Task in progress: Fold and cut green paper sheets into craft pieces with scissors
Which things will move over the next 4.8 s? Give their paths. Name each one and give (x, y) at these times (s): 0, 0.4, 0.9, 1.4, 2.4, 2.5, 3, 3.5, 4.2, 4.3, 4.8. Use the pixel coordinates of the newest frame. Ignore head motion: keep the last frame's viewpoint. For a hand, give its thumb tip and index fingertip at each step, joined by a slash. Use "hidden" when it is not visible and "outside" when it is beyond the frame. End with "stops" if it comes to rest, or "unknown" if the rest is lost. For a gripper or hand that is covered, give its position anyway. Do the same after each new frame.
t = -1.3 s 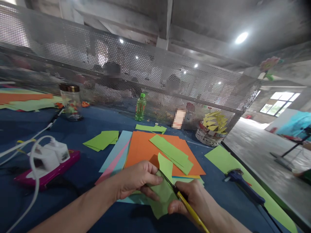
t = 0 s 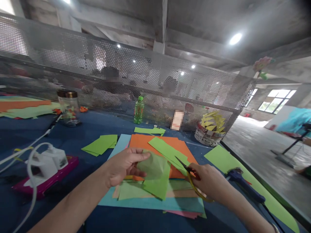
scissors with yellow and red handles: (190, 173) (191, 179) (202, 196) stops
pale green paper square template: (153, 166) (155, 174) (155, 173) (155, 174) (155, 171) (156, 170) (158, 169) (160, 162) (162, 162) (161, 163) (159, 164)
short bright green paper rectangle: (158, 183) (158, 183) (158, 183) (164, 161) (162, 155) (162, 155) (163, 153) (166, 148) stops
left hand: (152, 155)/(154, 159) (156, 159)/(154, 165) (158, 158)/(154, 165) (159, 162)/(155, 164) (157, 158)/(152, 161) (157, 159)/(153, 162) (157, 157)/(157, 160) (149, 149)/(148, 152) (156, 157)/(157, 156) (158, 160)/(156, 163) (158, 157)/(152, 167)
right hand: (193, 177)/(190, 175) (181, 169)/(178, 168) (169, 169)/(172, 169) (169, 159)/(170, 160) (160, 174)/(166, 178) (160, 172)/(167, 177) (163, 169)/(169, 176) (166, 164)/(170, 171) (168, 163)/(172, 171) (167, 164)/(172, 172) (165, 168)/(168, 171)

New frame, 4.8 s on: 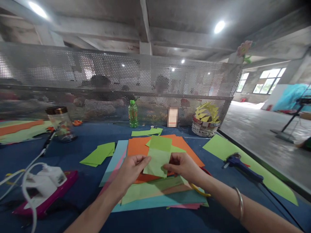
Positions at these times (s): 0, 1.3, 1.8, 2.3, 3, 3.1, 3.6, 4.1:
scissors with yellow and red handles: (195, 186) (195, 186) (195, 186) (195, 186) (189, 173) (191, 174) (188, 174) (176, 180)
pale green paper square template: (157, 163) (157, 164) (156, 168) (156, 168) (152, 166) (152, 165) (153, 168) (154, 172)
short bright green paper rectangle: (160, 148) (161, 148) (157, 152) (158, 153) (154, 150) (154, 151) (156, 153) (159, 156)
left hand: (153, 157)/(151, 167) (152, 158)/(149, 169) (153, 159)/(156, 158) (154, 159)/(156, 159) (151, 157)/(152, 157) (151, 157)/(152, 157) (151, 158)/(155, 160) (153, 162)/(157, 164)
right hand: (163, 166)/(167, 168) (163, 167)/(168, 169) (165, 171)/(170, 173) (163, 172)/(168, 176) (199, 182)/(194, 173) (201, 182)/(194, 170) (191, 186)/(183, 169) (184, 191)/(175, 183)

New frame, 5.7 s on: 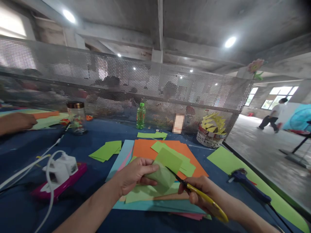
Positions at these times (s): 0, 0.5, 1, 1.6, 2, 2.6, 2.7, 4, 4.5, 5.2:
scissors with yellow and red handles: (189, 186) (187, 187) (185, 187) (183, 186) (182, 186) (182, 188) (181, 188) (180, 188) (180, 188) (179, 191)
pale green paper square template: (161, 177) (162, 177) (162, 178) (162, 179) (162, 179) (163, 182) (163, 183) (163, 188) (164, 189) (163, 191)
short bright green paper rectangle: (168, 161) (168, 162) (169, 162) (169, 163) (169, 163) (171, 166) (171, 166) (170, 169) stops
left hand: (161, 167)/(164, 171) (161, 166)/(164, 169) (162, 168)/(165, 172) (162, 169)/(166, 175) (162, 169)/(166, 175) (163, 172)/(167, 177) (163, 173)/(167, 178) (164, 178)/(168, 181) (164, 179)/(168, 183) (164, 180)/(168, 185)
right hand: (187, 196)/(184, 199) (184, 195)/(186, 201) (184, 196)/(183, 198) (182, 195)/(181, 198) (180, 199)/(180, 200) (179, 199)/(181, 199) (179, 199)/(181, 200) (176, 199)/(182, 198) (176, 202)/(185, 200) (177, 204)/(181, 202)

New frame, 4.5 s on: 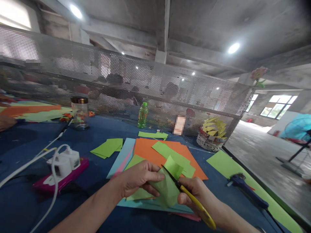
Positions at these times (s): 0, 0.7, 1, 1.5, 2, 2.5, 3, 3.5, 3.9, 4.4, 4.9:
scissors with yellow and red handles: (183, 188) (181, 191) (181, 191) (184, 183) (195, 196) (190, 195) (190, 198) stops
pale green paper square template: (166, 188) (166, 191) (165, 191) (163, 185) (140, 151) (140, 165) (138, 172) (137, 173) (136, 172) (147, 174) (153, 175)
short bright green paper rectangle: (172, 170) (171, 171) (171, 171) (162, 167) (154, 165) (147, 162) (144, 162) (140, 162) (128, 156) (113, 149) (111, 150)
bright green paper square: (136, 162) (136, 162) (136, 162) (136, 162) (136, 162) (136, 162) hidden hidden hidden (113, 150) (111, 152)
left hand: (166, 179)/(170, 183) (167, 180)/(169, 185) (166, 180)/(171, 184) (164, 174)/(165, 179) (142, 144)/(141, 145) (142, 157)/(139, 158) (137, 163)/(137, 155) (136, 164)/(138, 158) (134, 159)/(136, 161) (107, 144)/(112, 141) (153, 168)/(155, 159)
right hand: (179, 201)/(186, 200) (179, 203)/(182, 202) (179, 202)/(180, 202) (178, 191)/(184, 197) (200, 204)/(196, 202) (203, 207)/(193, 205) (192, 194)/(184, 190) (143, 170)/(149, 166) (147, 170)/(146, 161) (158, 171)/(158, 172) (163, 163)/(163, 166)

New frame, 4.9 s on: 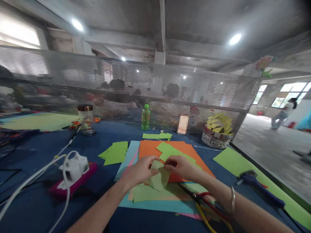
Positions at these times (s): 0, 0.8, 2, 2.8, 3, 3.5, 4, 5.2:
pale green paper square template: (158, 176) (157, 173) (155, 169) (160, 168) (160, 166) (160, 161) stops
small green paper offcut: (166, 154) (183, 151) hidden (225, 172) stops
long bright green paper strip: (177, 154) (177, 154) (177, 156) (173, 157) (171, 153) (170, 152) (168, 151) (161, 149)
left hand: (158, 169)/(160, 160) (152, 170)/(156, 161) (154, 166)/(157, 158) (160, 165)/(158, 159) (161, 161)/(159, 158) (159, 157)/(156, 157) (159, 156)/(157, 156) (157, 157)/(153, 159)
right hand: (167, 163)/(168, 167) (185, 152)/(184, 148) (188, 157)/(187, 153) (178, 156)/(178, 154) (174, 151)/(172, 155) (169, 157)/(165, 159) (168, 158)/(163, 157) (170, 153)/(172, 153)

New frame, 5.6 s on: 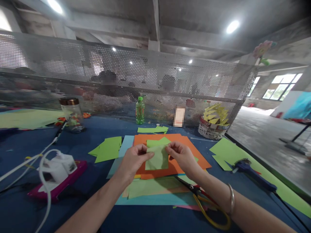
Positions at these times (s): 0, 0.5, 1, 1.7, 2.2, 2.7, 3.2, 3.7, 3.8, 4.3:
scissors with yellow and red handles: (195, 190) (195, 190) (195, 190) (195, 190) (195, 190) (195, 190) (195, 190) (195, 190) (195, 191) (202, 178)
pale green paper square template: (157, 157) (157, 158) (157, 158) (156, 158) (159, 164) (157, 165) (156, 165) (154, 163) stops
left hand: (156, 153)/(149, 155) (155, 153)/(149, 154) (155, 153)/(150, 154) (156, 152)/(147, 142) (160, 156)/(160, 151) (161, 154)/(162, 155) (160, 152)/(162, 156) (160, 152)/(161, 154) stops
right hand: (165, 147)/(168, 151) (165, 147)/(169, 152) (165, 148)/(169, 152) (164, 149)/(163, 152) (164, 153)/(162, 149) (162, 153)/(161, 149) (161, 153)/(160, 150) (197, 181)/(195, 182) (208, 199)/(203, 193) (208, 194)/(197, 173)

